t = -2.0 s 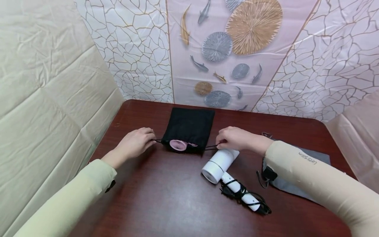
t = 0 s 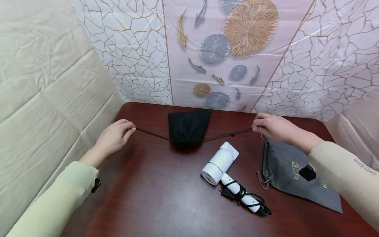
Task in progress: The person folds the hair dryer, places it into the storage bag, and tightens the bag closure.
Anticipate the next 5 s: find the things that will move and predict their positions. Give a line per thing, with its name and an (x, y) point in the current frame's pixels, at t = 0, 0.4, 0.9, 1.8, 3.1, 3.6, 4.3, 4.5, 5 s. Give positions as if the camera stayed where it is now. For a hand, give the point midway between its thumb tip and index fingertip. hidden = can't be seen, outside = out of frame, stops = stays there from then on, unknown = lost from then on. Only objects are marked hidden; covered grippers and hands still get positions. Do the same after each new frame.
white folding hair dryer with black cord: (227, 177) (227, 177) (227, 177) (227, 177) (228, 176) (225, 176) (221, 169) stops
left hand: (139, 129) (150, 127) (164, 128) (174, 134) (189, 153) (192, 160) (190, 164) (189, 166) (200, 167)
right hand: (257, 130) (244, 124) (228, 124) (234, 134) (239, 186) (238, 185) (239, 173) (240, 172) (244, 167)

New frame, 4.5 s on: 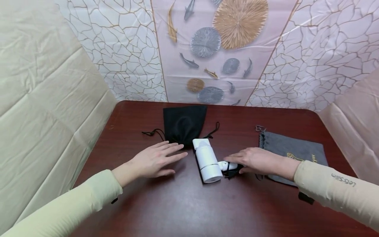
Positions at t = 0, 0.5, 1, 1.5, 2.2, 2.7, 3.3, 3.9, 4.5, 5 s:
left hand: (184, 162) (196, 163) (213, 161) (215, 165) (218, 172) (220, 170) (220, 166) (217, 168) (218, 168) (221, 167)
right hand: (235, 165) (239, 161) (253, 157) (255, 155) (252, 154) (251, 146) (242, 130) (233, 126) (232, 124) (220, 127)

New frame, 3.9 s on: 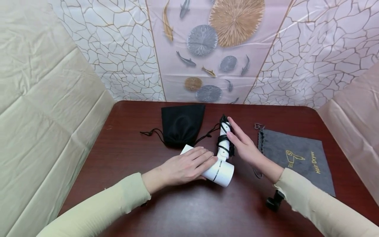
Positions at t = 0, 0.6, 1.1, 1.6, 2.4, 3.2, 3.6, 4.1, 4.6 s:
white folding hair dryer with black cord: (216, 160) (217, 160) (217, 160) (217, 161) (216, 164) (218, 166) (213, 163) (202, 165) (198, 170)
left hand: (215, 167) (216, 168) (219, 166) (219, 168) (221, 170) (222, 172) (218, 170) (208, 171) (205, 174)
right hand: (231, 124) (230, 122) (218, 126) (215, 127) (207, 132) (207, 132) (208, 131) (218, 132) (237, 134)

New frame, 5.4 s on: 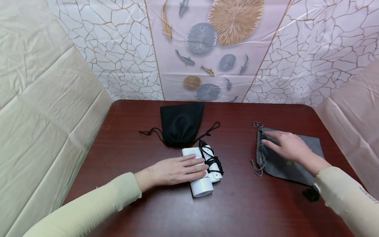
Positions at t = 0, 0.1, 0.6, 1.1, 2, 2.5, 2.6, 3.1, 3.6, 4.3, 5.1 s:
white folding hair dryer with black cord: (202, 169) (201, 168) (201, 166) (203, 164) (202, 161) (202, 159) (202, 159) (203, 158) (201, 158) (203, 161) (224, 167)
gray drawstring storage bag with gold logo: (291, 156) (291, 156) (290, 156) (291, 156) (284, 153) (279, 152) (277, 152) (268, 148) (267, 148) (263, 148) (254, 147)
left hand: (202, 172) (200, 171) (195, 169) (203, 169) (201, 168) (203, 163) (204, 161) (207, 166) (199, 164) (197, 162) (215, 167)
right hand: (265, 137) (266, 139) (264, 142) (265, 145) (273, 138) (275, 132) (274, 131) (266, 127) (265, 127) (260, 129) (251, 134)

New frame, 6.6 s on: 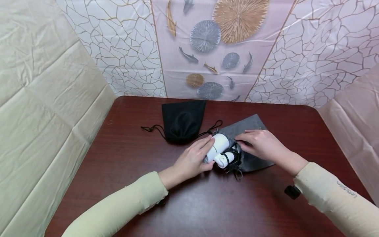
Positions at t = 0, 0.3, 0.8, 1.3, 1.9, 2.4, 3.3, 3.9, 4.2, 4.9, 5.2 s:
white folding hair dryer with black cord: (221, 152) (221, 152) (221, 150) (222, 148) (221, 146) (220, 146) (220, 148) (214, 146) (214, 146) (218, 143) (220, 144)
gray drawstring storage bag with gold logo: (245, 143) (245, 144) (246, 143) (247, 142) (247, 136) (239, 139) (237, 143) stops
left hand: (217, 150) (218, 149) (219, 147) (220, 145) (221, 143) (221, 142) (221, 148) (210, 147) (210, 147) (221, 143) (221, 143)
right hand: (240, 141) (241, 142) (243, 145) (243, 149) (237, 147) (235, 142) (231, 140) (231, 141) (230, 140) (230, 134) (232, 135)

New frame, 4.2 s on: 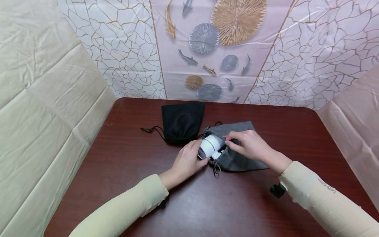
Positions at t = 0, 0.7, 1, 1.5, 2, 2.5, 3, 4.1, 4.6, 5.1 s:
white folding hair dryer with black cord: (213, 147) (217, 144) (218, 145) (216, 148) (216, 149) (222, 149) (223, 151) hidden hidden hidden
left hand: (209, 148) (219, 144) (220, 144) (214, 143) (215, 141) (221, 142) (215, 145) (211, 150) (215, 155) (213, 156)
right hand: (229, 141) (229, 135) (230, 136) (231, 139) (230, 143) (230, 144) (231, 148) (232, 157) (250, 155) (260, 169)

